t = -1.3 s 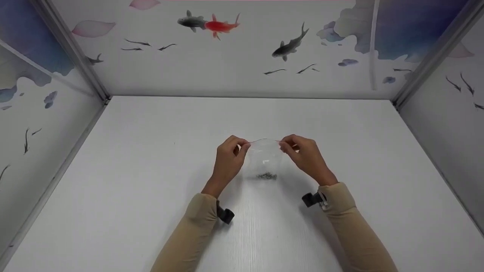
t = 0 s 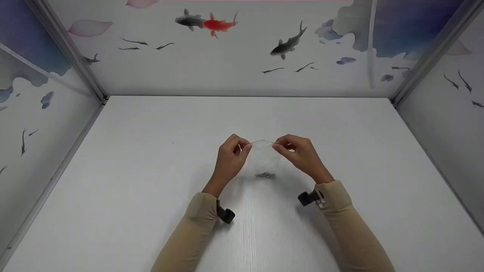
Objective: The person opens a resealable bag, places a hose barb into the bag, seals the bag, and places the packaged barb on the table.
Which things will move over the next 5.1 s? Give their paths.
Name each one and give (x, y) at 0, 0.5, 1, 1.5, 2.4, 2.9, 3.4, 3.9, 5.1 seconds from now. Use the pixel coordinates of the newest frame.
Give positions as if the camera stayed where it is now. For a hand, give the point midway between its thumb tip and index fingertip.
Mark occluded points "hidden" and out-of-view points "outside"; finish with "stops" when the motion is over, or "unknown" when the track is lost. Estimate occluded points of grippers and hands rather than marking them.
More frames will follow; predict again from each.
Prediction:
left hand: (255, 147) (259, 147) (259, 147) (259, 147) (262, 148) (265, 150) (264, 150) (257, 147) (254, 145)

